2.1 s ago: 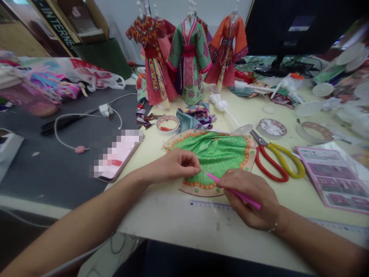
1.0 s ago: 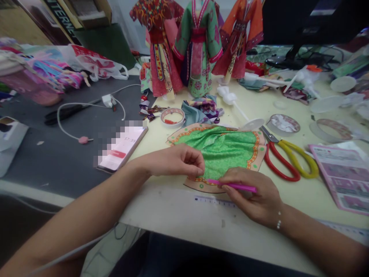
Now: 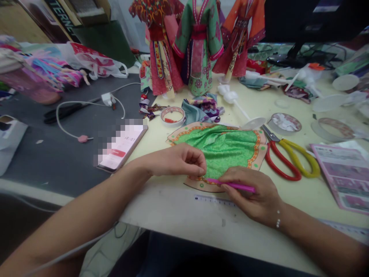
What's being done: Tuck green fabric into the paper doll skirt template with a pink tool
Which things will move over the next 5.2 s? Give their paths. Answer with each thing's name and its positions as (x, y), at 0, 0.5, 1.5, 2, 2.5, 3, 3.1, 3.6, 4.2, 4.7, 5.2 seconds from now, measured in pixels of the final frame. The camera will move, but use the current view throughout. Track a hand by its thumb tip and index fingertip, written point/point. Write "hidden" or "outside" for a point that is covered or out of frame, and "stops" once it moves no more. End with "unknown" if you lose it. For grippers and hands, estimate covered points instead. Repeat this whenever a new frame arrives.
pink pointed craft tool: (231, 185) (231, 187) (231, 188) (231, 187) (231, 189) (232, 190) (232, 191) (216, 193) (226, 197) (218, 186) (220, 183)
left hand: (206, 174)/(204, 176) (207, 174)/(206, 176) (209, 175)/(206, 178) (209, 178)/(206, 180) (209, 179)/(205, 181) (205, 182)/(204, 185) (204, 183)/(203, 187) (200, 186)/(201, 190) (207, 169)/(205, 169) (204, 158)/(202, 159) (201, 156)/(198, 157)
right hand: (226, 186)/(218, 184) (226, 189)/(219, 186) (225, 188)/(218, 185) (225, 188)/(219, 186) (225, 189)/(218, 187) (225, 191)/(220, 189) (225, 192)/(219, 190) (227, 205)/(218, 204) (233, 212)/(218, 206) (223, 201)/(211, 196) (224, 199)/(209, 193)

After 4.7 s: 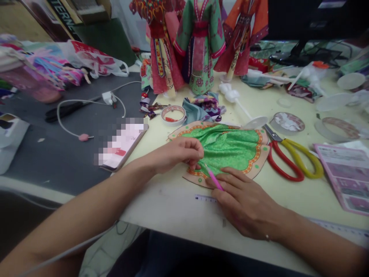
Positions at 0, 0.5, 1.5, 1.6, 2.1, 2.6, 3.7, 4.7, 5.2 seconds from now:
pink pointed craft tool: (219, 186) (221, 183) (216, 181) (217, 180) (215, 178) (220, 177) (214, 179) stops
right hand: (223, 201)/(211, 196) (224, 199)/(210, 192) (219, 199)/(202, 190) (218, 197)/(203, 189) (217, 195)/(204, 190) (221, 193)/(207, 187) (217, 194)/(201, 189) stops

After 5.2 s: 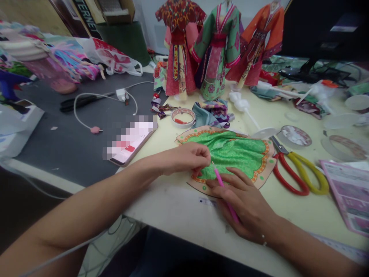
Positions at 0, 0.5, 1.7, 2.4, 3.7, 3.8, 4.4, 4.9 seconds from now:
pink pointed craft tool: (222, 185) (237, 176) stops
green doll skirt with orange border: (228, 158) (229, 156) (234, 159) (233, 160) (237, 160) stops
left hand: (210, 165)/(209, 166) (217, 164)/(214, 166) (218, 159)/(215, 160) (219, 157)/(215, 158) (223, 159)/(213, 159) (222, 157)/(214, 158) (218, 155)/(217, 156) (220, 158)/(215, 158)
right hand: (223, 200)/(209, 193) (232, 192)/(222, 182) (238, 192)/(227, 181) (245, 196)/(237, 179) (247, 195)/(237, 179) (247, 194)/(237, 179) stops

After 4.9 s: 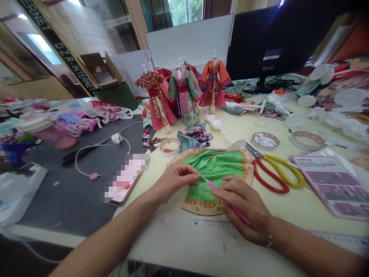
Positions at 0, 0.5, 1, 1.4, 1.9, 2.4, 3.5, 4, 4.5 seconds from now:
pink pointed craft tool: (216, 190) (214, 191) (214, 192) (214, 192) (214, 192) (225, 202) (232, 195) (231, 194) (229, 208)
left hand: (201, 177)/(199, 177) (202, 178)/(201, 178) (204, 181)/(201, 181) (204, 181)/(201, 181) (204, 183)/(201, 182) (203, 181)/(201, 181) (202, 193)/(196, 188) (192, 186)/(188, 185) (187, 176)/(187, 178)
right hand: (225, 206)/(212, 194) (224, 205)/(210, 194) (223, 206)/(211, 196) (224, 206)/(211, 195) (224, 207)/(210, 196) (226, 206)/(212, 195) (231, 197)/(217, 188) (229, 195)/(217, 185) (228, 210)/(220, 207)

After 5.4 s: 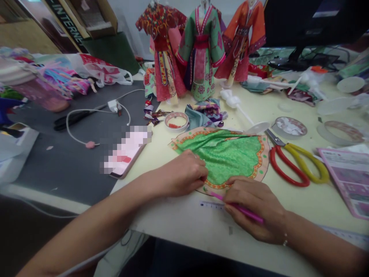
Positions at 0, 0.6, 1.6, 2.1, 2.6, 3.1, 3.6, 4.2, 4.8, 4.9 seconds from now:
pink pointed craft tool: (235, 206) (235, 204) (238, 212) (242, 220) (220, 220) (223, 220) (250, 179) (238, 149) stops
green doll skirt with orange border: (224, 157) (223, 158) (224, 158) (224, 159) (224, 159) (225, 159) (225, 155) (216, 153) stops
left hand: (203, 179)/(201, 186) (207, 181)/(202, 185) (208, 185)/(201, 183) (208, 186)/(202, 185) (208, 184)/(202, 184) (207, 185)/(202, 185) (218, 178)/(219, 178) (271, 209)/(278, 208) (283, 210)/(272, 210) (279, 212)/(270, 212)
right hand: (230, 207)/(225, 208) (228, 205)/(224, 204) (232, 211)/(226, 214) (237, 225)/(227, 223) (230, 244)/(215, 231) (232, 245)/(217, 233) (243, 184)/(233, 174) (234, 172)/(227, 165) (238, 166)/(230, 168) (238, 167)/(229, 167)

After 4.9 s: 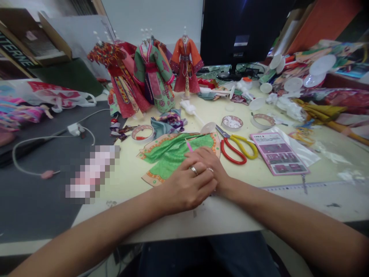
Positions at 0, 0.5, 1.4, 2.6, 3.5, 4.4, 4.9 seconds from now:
pink pointed craft tool: (190, 148) (190, 157) (183, 166) (188, 170) stops
green doll skirt with orange border: (175, 154) (179, 161) (181, 156) stops
left hand: (213, 184)/(213, 188) (176, 147)/(176, 151) (170, 148)/(170, 150) (172, 151)/(172, 153) stops
right hand: (190, 160)/(186, 163) (192, 166)/(179, 159) (190, 175)/(177, 167) stops

